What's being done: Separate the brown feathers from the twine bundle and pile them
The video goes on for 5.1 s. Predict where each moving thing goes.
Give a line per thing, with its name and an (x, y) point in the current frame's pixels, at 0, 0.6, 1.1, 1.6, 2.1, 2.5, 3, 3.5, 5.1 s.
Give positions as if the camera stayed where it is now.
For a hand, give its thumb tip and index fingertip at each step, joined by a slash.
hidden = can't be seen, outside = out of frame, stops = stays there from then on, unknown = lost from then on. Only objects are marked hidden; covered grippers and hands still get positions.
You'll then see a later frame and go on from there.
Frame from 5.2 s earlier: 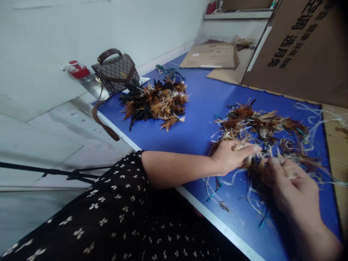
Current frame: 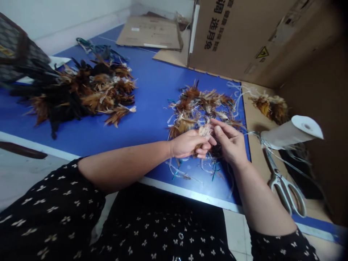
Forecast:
small bunch of brown feathers: (205, 135) (205, 139) (202, 148) (204, 147) (202, 147) (202, 148) (204, 135) (208, 138) (202, 129)
left hand: (214, 138)/(213, 143) (213, 144)/(209, 147) (216, 144)/(209, 150) (217, 143)/(213, 147) (215, 142)/(211, 147) (214, 141)/(212, 147) (208, 123)/(210, 132) (216, 130)/(214, 139) (210, 117)/(208, 125)
right hand: (213, 128)/(208, 124) (206, 136)/(204, 122) (206, 134)/(202, 131) (221, 129)/(209, 123) (207, 136)/(200, 127) (209, 137)/(201, 128) (213, 131)/(210, 121) (209, 135)/(206, 139) unknown

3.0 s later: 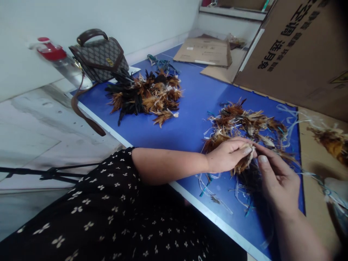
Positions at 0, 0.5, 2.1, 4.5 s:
small bunch of brown feathers: (245, 159) (249, 165) (243, 153) (235, 137)
tangle of twine and feathers: (246, 134) (246, 134) hidden (253, 142)
left hand: (254, 148)/(253, 159) (264, 160)/(257, 169) (259, 143)/(251, 150) (244, 126)/(238, 136)
right hand: (257, 158)/(254, 147) (250, 162)/(243, 164) unknown

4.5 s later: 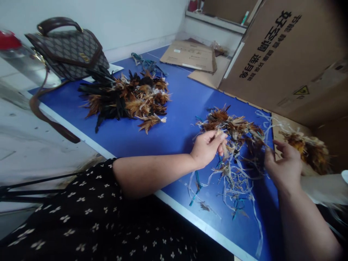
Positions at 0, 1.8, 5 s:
small bunch of brown feathers: (222, 143) (210, 138) (214, 137)
tangle of twine and feathers: (237, 145) (234, 138) (234, 138)
left hand: (230, 133)/(224, 142) (219, 116)/(214, 128) (222, 123)/(217, 134)
right hand: (264, 147)/(268, 142) (267, 167)/(273, 155) unknown

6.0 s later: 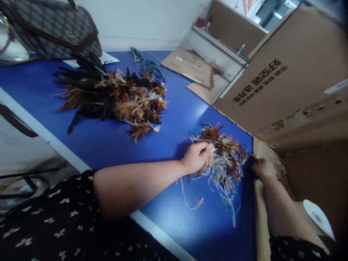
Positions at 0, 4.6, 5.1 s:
large golden feather bundle: (269, 159) (245, 172) (248, 174)
right hand: (251, 161)/(256, 160) (245, 163)/(250, 161) (262, 167)/(269, 169)

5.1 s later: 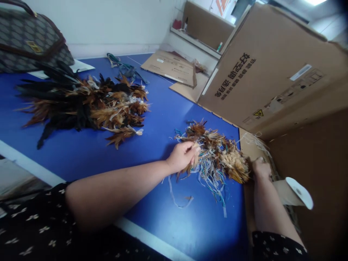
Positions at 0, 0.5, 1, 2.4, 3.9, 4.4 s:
small bunch of brown feathers: (192, 156) (203, 164) (207, 188) (204, 187) (203, 190) (209, 183)
left hand: (203, 148)/(195, 155) (210, 155)/(203, 168) (220, 187)/(214, 185) (221, 184)/(208, 187) (217, 186)/(201, 187) (219, 187)/(220, 187)

